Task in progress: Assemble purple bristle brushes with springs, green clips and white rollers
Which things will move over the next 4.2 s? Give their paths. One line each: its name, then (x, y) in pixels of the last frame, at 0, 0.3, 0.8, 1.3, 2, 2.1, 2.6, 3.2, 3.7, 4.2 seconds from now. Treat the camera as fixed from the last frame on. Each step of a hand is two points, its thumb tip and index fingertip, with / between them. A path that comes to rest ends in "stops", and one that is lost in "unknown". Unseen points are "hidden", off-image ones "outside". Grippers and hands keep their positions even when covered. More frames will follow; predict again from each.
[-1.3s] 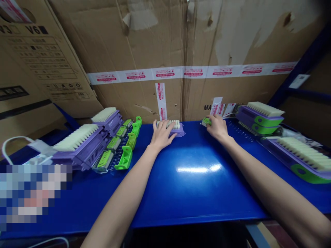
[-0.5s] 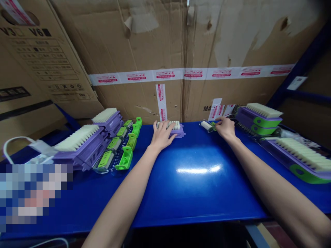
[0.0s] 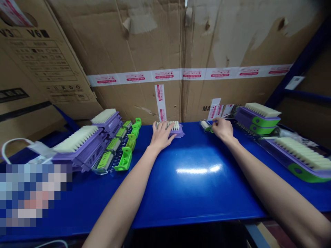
purple bristle brush: (172, 130) (172, 130) (172, 130) (172, 130) (169, 127) (169, 127) (167, 125) (170, 121) stops
green plastic clip: (211, 128) hidden hidden hidden hidden (209, 127) (210, 126) (196, 123) (178, 135) (178, 134)
left hand: (175, 134)/(174, 124) (175, 134)/(174, 124) (175, 134)/(174, 124) (175, 134)/(174, 124) (173, 130)/(162, 119) (170, 129)/(162, 119) (164, 128)/(159, 127) (171, 132)/(167, 122) (176, 136)/(177, 135) (175, 136)/(176, 136)
right hand: (214, 123)/(212, 121) (202, 125)/(204, 121) (202, 126)/(204, 120) (201, 127)/(203, 120) (207, 122)/(208, 119) (211, 124)/(210, 119) (213, 129)/(211, 124) (202, 123)/(195, 118) (217, 120)/(214, 117) (228, 126)/(233, 126)

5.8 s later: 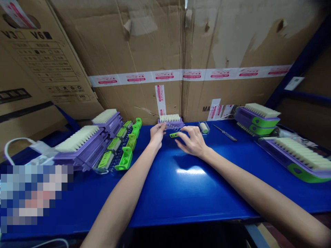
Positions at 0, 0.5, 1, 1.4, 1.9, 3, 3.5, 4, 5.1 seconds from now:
metal coil spring: (174, 127) (182, 125) (186, 126) (186, 128) (186, 128) (187, 127) (188, 127) (186, 128) (185, 130)
left hand: (167, 122)/(167, 125) (176, 126)/(174, 129) (174, 133)/(175, 129) (172, 134)/(176, 126) (175, 130)/(175, 125) (180, 130)/(179, 130) (180, 129)/(178, 129) (179, 131)/(176, 124) (179, 136)/(180, 127)
right hand: (177, 139)/(176, 132) (176, 131)/(178, 124) (179, 128)/(181, 124) (179, 131)/(181, 127) (179, 132)/(180, 128) (178, 131)/(181, 127) (180, 128)/(182, 126) (177, 132)/(179, 129) (179, 135)/(177, 130)

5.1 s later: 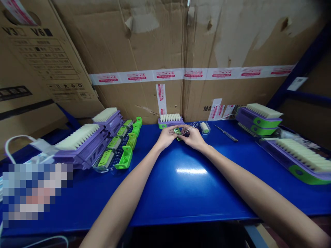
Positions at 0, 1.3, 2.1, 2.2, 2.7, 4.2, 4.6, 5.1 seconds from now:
green plastic clip: (177, 133) (177, 135) (178, 135) (178, 135) (178, 135) (176, 130) (180, 127) (186, 125)
metal coil spring: (186, 130) (184, 134) (185, 132) (185, 132) (186, 134) (184, 115) (182, 122) (179, 131)
left hand: (180, 135)/(181, 126) (179, 136)/(182, 126) (179, 138)/(183, 126) (179, 138)/(184, 126) (180, 138)/(186, 127) (182, 135)/(178, 129) (178, 125)/(179, 131) (182, 130)/(181, 131)
right hand: (179, 135)/(177, 130) (180, 137)/(177, 134) (180, 136)/(177, 131) (180, 135)/(178, 130) (182, 136)/(179, 132) (178, 132)/(179, 124) (177, 135)/(176, 124) (184, 129)/(183, 126)

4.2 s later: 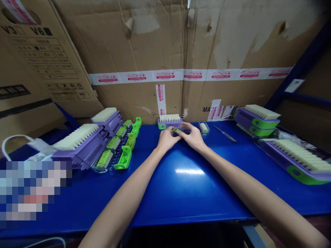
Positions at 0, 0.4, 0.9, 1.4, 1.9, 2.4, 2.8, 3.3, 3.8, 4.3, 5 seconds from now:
purple bristle brush: (170, 121) (170, 121) (170, 121) (168, 122) (163, 124) (171, 126) (172, 126) (173, 126) stops
green plastic clip: (175, 130) (179, 127) (185, 126) (191, 125) (197, 125) (189, 131) (187, 136) (189, 136) (184, 134) (186, 131) (187, 130)
metal coil spring: (184, 116) (181, 122) (178, 131) (181, 129) (183, 126) (185, 130) (186, 132) (186, 132) hidden hidden hidden
left hand: (181, 135)/(177, 130) (178, 126)/(178, 132) (181, 131)/(181, 131) (171, 133)/(167, 124) (171, 133)/(163, 125) (173, 135)/(169, 128) stops

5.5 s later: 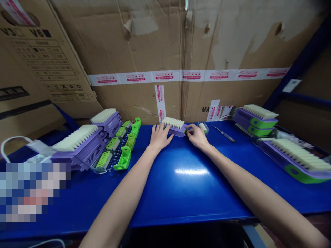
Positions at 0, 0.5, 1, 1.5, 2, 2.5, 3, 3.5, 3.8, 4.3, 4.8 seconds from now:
small white roller head: (203, 127) (201, 126) (203, 125) (204, 123) (212, 123) (196, 124) (191, 126) stops
left hand: (172, 134)/(169, 128) (175, 131)/(167, 127) (173, 131)/(164, 121) (172, 131)/(164, 121) (171, 133)/(163, 121) (173, 136)/(168, 121) (171, 135)/(167, 125) stops
right hand: (188, 134)/(185, 128) (199, 126)/(203, 121) unknown

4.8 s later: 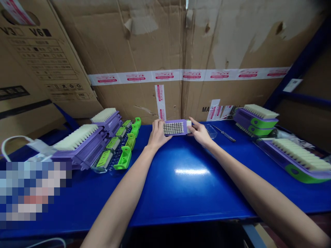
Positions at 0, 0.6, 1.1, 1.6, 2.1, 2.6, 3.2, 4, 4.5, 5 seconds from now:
purple bristle brush: (174, 128) (176, 127) (177, 127) (177, 127) (176, 127) (177, 127) (172, 125) (167, 123) stops
small white roller head: (189, 126) (190, 128) (191, 129) (190, 128) (189, 128) (192, 126) (184, 120) (178, 117) (180, 118) (181, 118)
clear plastic cover: (212, 132) (212, 132) (212, 132) (212, 132) (212, 132) (212, 132) (212, 132) (212, 132) (205, 131) (180, 134)
left hand: (170, 134)/(167, 124) (164, 132)/(170, 120) (162, 129)/(169, 120) (163, 129)/(168, 120) (163, 130)/(167, 120) (167, 131)/(168, 120) (165, 133)/(165, 120) (161, 131)/(160, 119) stops
right hand: (188, 126)/(188, 117) (191, 121)/(186, 121) (191, 122)/(185, 124) (191, 122)/(185, 124) (191, 119)/(185, 124) (191, 119)/(189, 117) (191, 118)/(191, 114) (188, 125)/(185, 117) (204, 133)/(207, 127) (191, 135)/(191, 121)

